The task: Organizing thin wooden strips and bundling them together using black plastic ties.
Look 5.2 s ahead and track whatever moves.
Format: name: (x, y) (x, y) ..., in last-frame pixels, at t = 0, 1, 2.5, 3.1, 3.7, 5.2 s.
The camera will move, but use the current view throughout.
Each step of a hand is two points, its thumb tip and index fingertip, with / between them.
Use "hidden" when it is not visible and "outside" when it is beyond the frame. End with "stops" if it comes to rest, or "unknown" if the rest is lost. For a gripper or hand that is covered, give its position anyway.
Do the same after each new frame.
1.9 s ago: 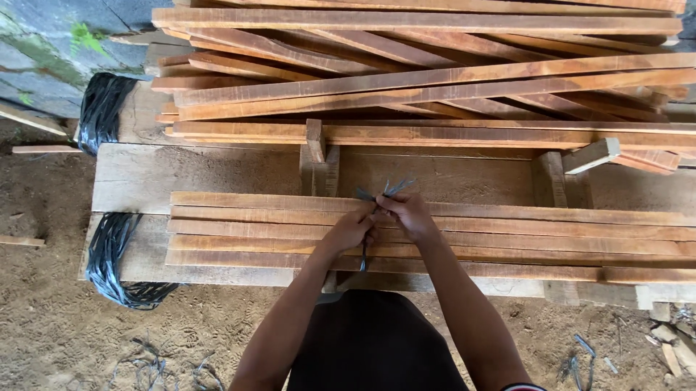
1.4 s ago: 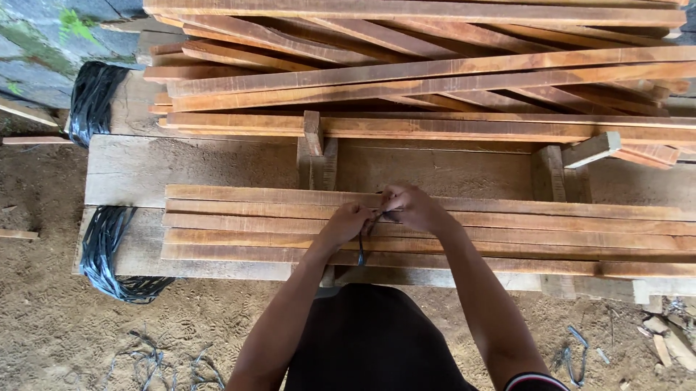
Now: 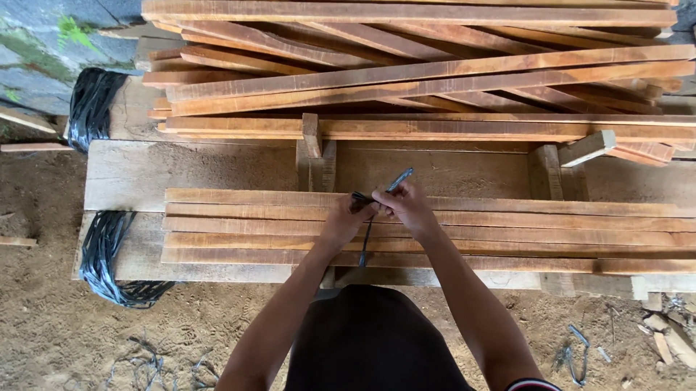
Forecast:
black plastic tie: (368, 223) (359, 216) (365, 214) (361, 208) (369, 206) (358, 210)
left hand: (376, 204)/(374, 203) (353, 198)/(352, 200) (358, 196)/(355, 195) (363, 189)/(364, 182) (358, 186)/(355, 190) (344, 183)/(348, 196)
right hand: (374, 194)/(381, 201) (368, 184)/(368, 187) (370, 161)/(371, 171) (396, 176)/(403, 153) (379, 178)/(381, 183) (354, 153)/(356, 158)

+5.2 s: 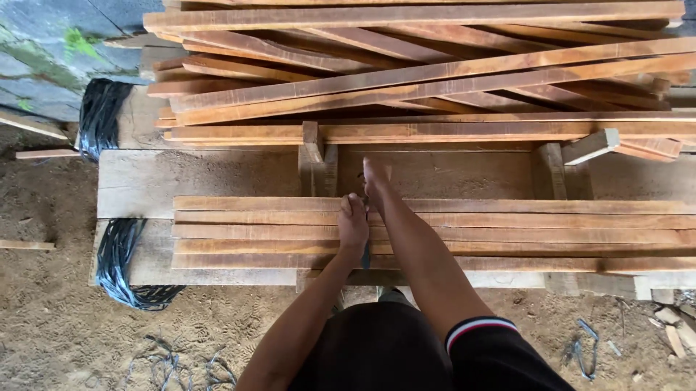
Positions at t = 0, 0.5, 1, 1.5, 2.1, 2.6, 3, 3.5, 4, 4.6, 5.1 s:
left hand: (354, 195)/(358, 207) (370, 212)/(360, 197) (370, 214)/(357, 197) (363, 196)/(366, 204) (352, 191)/(361, 208) stops
right hand: (364, 161)/(365, 166) (371, 161)/(374, 164) (369, 161)/(375, 165) (371, 162)/(381, 168) (355, 176)/(359, 177) (359, 178)/(359, 182) (367, 167)/(366, 173) (362, 175)/(363, 184) (363, 172)/(365, 177) (358, 168)/(360, 175) (362, 171)/(361, 181)

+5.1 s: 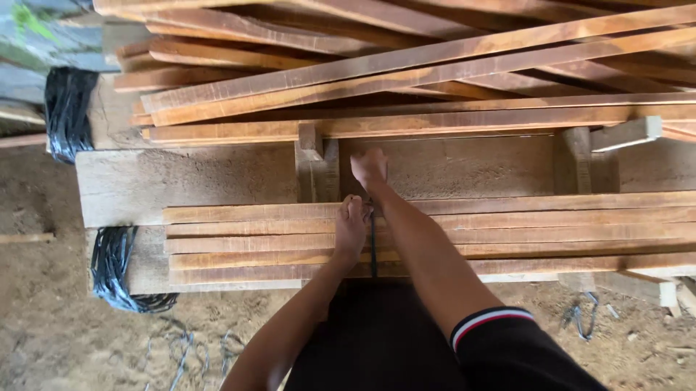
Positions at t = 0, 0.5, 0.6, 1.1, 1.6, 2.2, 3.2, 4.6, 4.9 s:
left hand: (358, 193)/(365, 210) (369, 202)/(371, 215) (368, 200)/(372, 214) (359, 196)/(370, 213) (362, 194)/(366, 197) (363, 198)/(371, 214) (356, 177)/(360, 182) (377, 200)/(376, 206) (374, 208)/(370, 197)
right hand: (360, 155)/(360, 166) (359, 151)/(358, 161) (357, 153)/(357, 163) (354, 161)/(360, 168) (357, 149)/(356, 158) (356, 161)/(358, 168) (376, 228)/(373, 216) (391, 205)/(382, 199) (371, 190)/(368, 187)

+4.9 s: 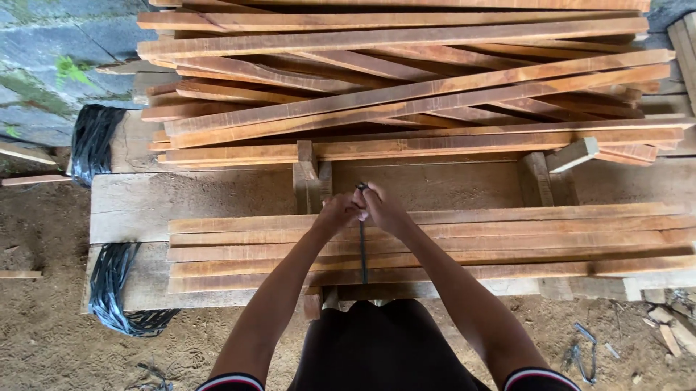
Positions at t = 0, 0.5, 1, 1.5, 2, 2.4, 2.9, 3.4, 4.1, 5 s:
left hand: (364, 216)/(360, 207) (364, 213)/(362, 210) (363, 214)/(361, 209) (360, 218)/(351, 209) (364, 217)/(357, 214) (357, 214)/(350, 214) (356, 212)/(346, 207) (359, 217)/(356, 209) (358, 216)/(352, 215) (357, 219)/(353, 217)
right hand: (360, 191)/(358, 194) (361, 171)/(364, 157) (369, 219)/(363, 211) (370, 217)/(363, 210) (368, 216)/(362, 210) (363, 214)/(357, 208) (363, 206)/(365, 210) (361, 208)/(365, 207) (368, 208)/(373, 208) (363, 202)/(364, 197)

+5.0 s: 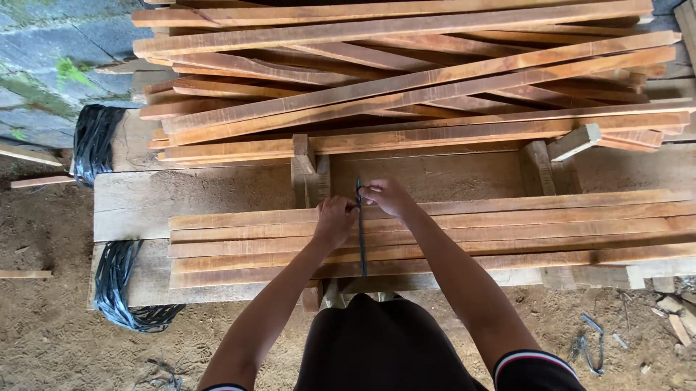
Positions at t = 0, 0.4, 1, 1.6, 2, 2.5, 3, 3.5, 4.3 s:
bundle of thin wooden strips: (432, 237) (432, 237) (432, 237) (432, 237) (434, 230) (435, 229) (428, 220) (432, 216) (431, 230)
left hand: (357, 210)/(353, 208) (358, 204)/(353, 206) (350, 204)/(350, 211) (318, 209)/(316, 205) (290, 207)/(282, 212) (281, 205)/(273, 206) (287, 246)/(271, 217) (286, 287)/(272, 249) (209, 295)/(210, 257)
right hand: (363, 193)/(363, 188) (359, 185)/(355, 193) (348, 179)/(354, 185) (370, 184)/(378, 200) (375, 200)/(386, 213) (380, 196)/(387, 201) (377, 233)/(394, 206) (377, 245)/(400, 224) (234, 260)/(271, 225)

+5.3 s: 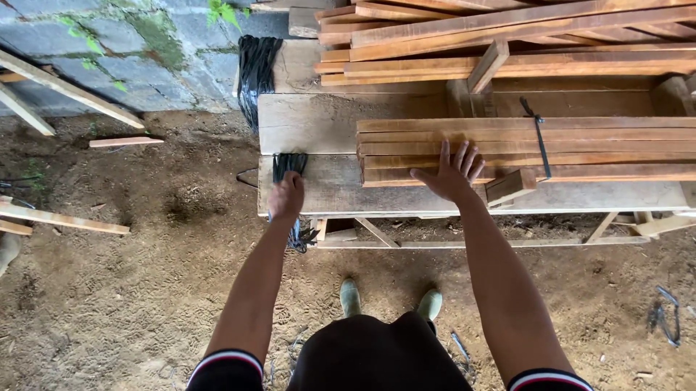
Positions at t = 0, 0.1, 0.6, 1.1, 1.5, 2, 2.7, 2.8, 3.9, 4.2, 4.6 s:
black plastic tie: hidden hidden (292, 193) (312, 186) (375, 179) (549, 158) (563, 125) (573, 127) (649, 96) (626, 106) (650, 110)
left hand: (301, 181)/(300, 182) (301, 170)/(300, 172) (304, 163)/(292, 163) (337, 122)/(338, 122) (398, 113)/(400, 120) (475, 107)/(475, 110) (552, 108)/(548, 113) (569, 108)/(565, 112) (673, 93)/(669, 95) (650, 119)/(631, 118) (656, 141)/(653, 120)
right hand: (410, 170)/(446, 140) (410, 169)/(446, 140) (410, 169)/(447, 139) (410, 170)/(446, 141) (418, 166)/(421, 148) (540, 151)/(539, 170) outside outside outside outside outside

